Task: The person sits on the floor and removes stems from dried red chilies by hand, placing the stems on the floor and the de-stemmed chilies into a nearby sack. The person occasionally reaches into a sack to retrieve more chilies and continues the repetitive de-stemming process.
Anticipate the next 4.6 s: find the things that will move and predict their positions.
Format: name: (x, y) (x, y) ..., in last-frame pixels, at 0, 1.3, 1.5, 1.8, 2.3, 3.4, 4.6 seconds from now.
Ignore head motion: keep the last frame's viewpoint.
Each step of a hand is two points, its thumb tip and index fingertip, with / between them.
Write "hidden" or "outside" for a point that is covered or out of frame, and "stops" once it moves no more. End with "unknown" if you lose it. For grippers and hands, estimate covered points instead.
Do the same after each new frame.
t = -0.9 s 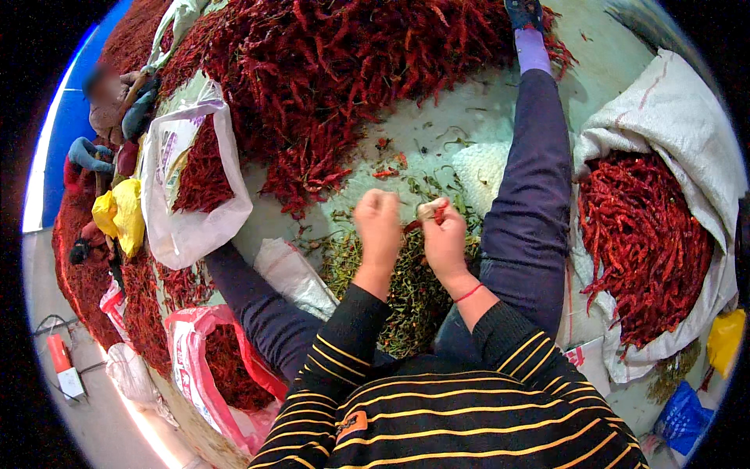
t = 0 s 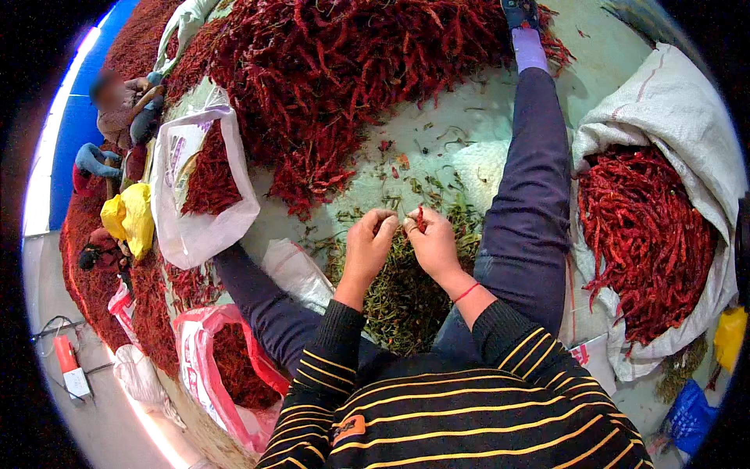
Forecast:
handful of dried red chilies: (421, 220) (411, 227) (402, 237) (431, 228) (432, 228) (427, 238) (426, 236)
left hand: (394, 219)/(393, 218) (383, 216)/(387, 219) (377, 233)/(378, 236) (362, 202)/(363, 210) (389, 170)/(381, 174) (246, 298)/(247, 297) (352, 195)/(347, 175)
right hand: (407, 221)/(413, 224) (397, 226)/(401, 225) (388, 240)/(393, 244) (409, 217)/(410, 229) (410, 221)/(410, 231) (416, 220)/(417, 224) (407, 230)/(414, 225)

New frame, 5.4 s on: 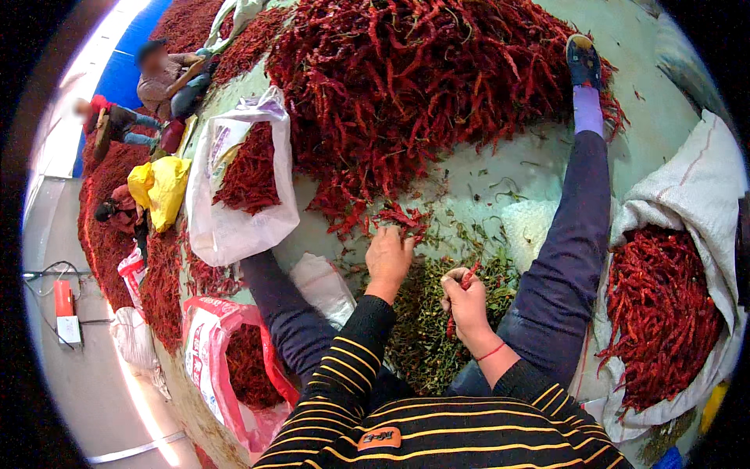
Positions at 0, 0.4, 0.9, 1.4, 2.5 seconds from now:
handful of dried red chilies: (462, 287) (460, 284) (504, 281) (505, 280) (464, 325)
thin dried red chili: hidden (419, 252) (450, 263) (439, 257) (442, 316)
left hand: (408, 241)/(396, 236) (406, 247)/(403, 250) (404, 275)/(405, 270) (428, 260)/(426, 257) (436, 319)/(436, 312)
right hand: (445, 276)/(448, 279) (446, 273)/(445, 275) (508, 256)/(505, 258) (499, 259)/(498, 258) (446, 320)/(445, 314)

